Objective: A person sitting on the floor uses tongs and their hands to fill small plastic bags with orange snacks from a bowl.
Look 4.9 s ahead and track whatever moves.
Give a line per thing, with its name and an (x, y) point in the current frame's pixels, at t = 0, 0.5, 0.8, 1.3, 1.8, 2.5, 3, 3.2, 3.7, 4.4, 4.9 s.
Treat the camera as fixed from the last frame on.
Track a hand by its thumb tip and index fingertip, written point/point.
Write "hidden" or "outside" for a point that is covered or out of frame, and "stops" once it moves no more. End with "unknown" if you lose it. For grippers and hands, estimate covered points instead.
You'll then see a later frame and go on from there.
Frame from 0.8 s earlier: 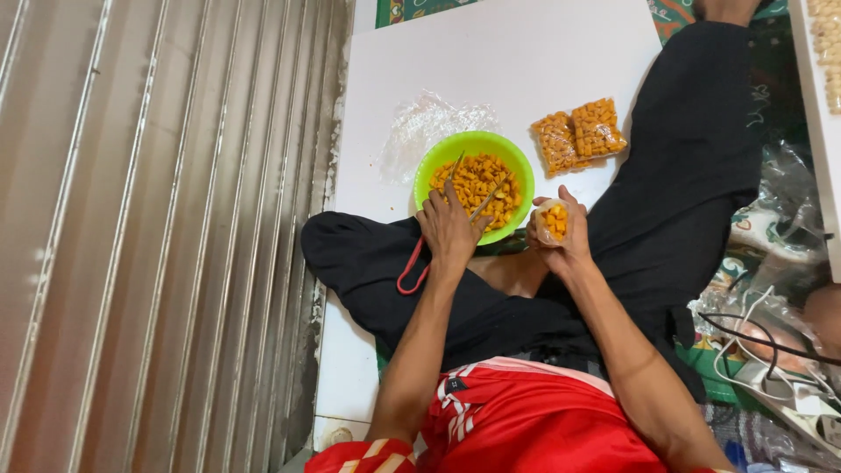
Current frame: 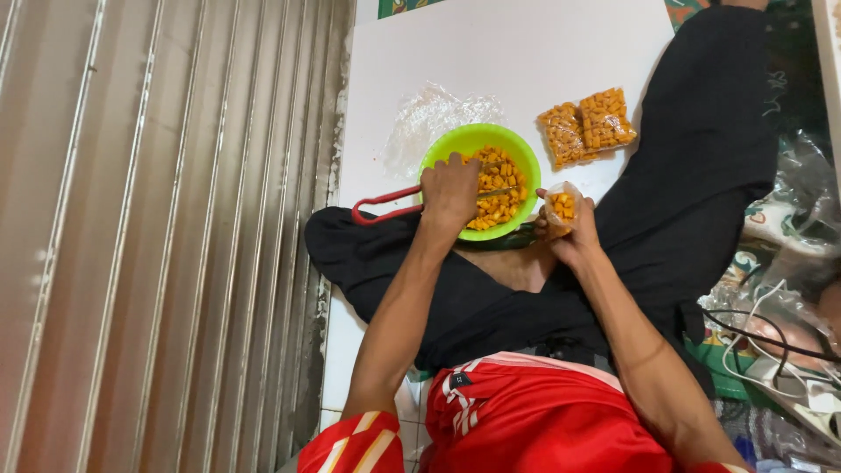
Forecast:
red-handled metal tongs: (431, 200) (432, 190) (436, 189) (426, 215) (400, 207) (402, 203) (378, 191) (376, 188) (384, 197) (398, 198) (409, 201)
small open plastic bag of orange snacks: (561, 212) (554, 213) (554, 211) (551, 210) (551, 207) (531, 188) (526, 190) (518, 190) (519, 194) (512, 198) (511, 201)
left hand: (470, 204)/(473, 168) (465, 193)/(468, 190) (467, 192)/(467, 184) (471, 211)/(472, 198) (436, 206)/(435, 198) (445, 190)/(441, 190) (439, 176)/(433, 175) (445, 169)/(432, 157) (463, 182)/(453, 173) (470, 183)/(460, 174) (481, 182)/(471, 171)
right hand: (576, 185)/(541, 189) (573, 178)/(545, 188) (572, 177)/(544, 188) (568, 182)/(548, 192) (562, 183)/(540, 190) (558, 186)/(538, 180) (553, 182)/(531, 180) (546, 184)/(524, 178) (545, 190)/(525, 182) (538, 192)/(519, 184) (538, 190)/(518, 184)

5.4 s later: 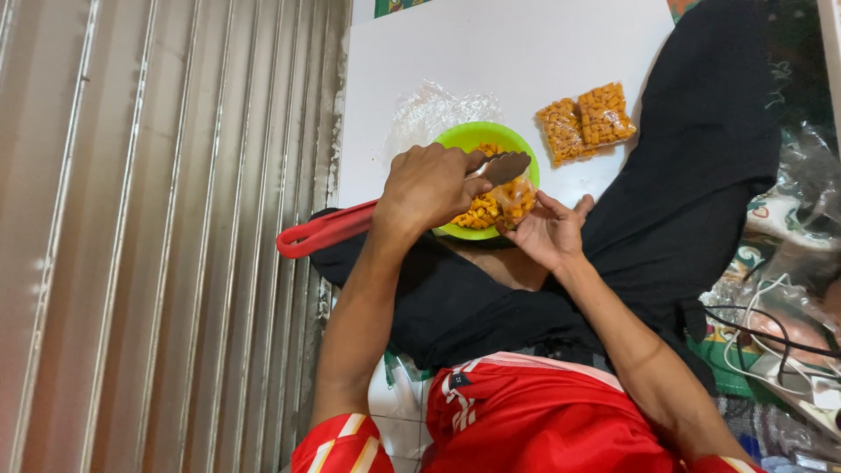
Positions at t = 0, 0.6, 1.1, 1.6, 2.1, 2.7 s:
red-handled metal tongs: (409, 204) (412, 207) (413, 197) (412, 200) (374, 198) (389, 205)
small open plastic bag of orange snacks: (514, 200) (517, 206) (540, 187) (541, 188) (524, 193) (516, 199)
left hand: (482, 184)/(475, 171) (484, 192)/(478, 168) (457, 189)/(450, 180) (447, 190)/(446, 188) (442, 190)/(440, 173) (462, 202)/(460, 183)
right hand: (539, 188)/(517, 181) (541, 190)/(520, 185) (561, 180)/(539, 176) (562, 180)/(540, 178) (549, 187)/(529, 178) (538, 190)/(518, 179)

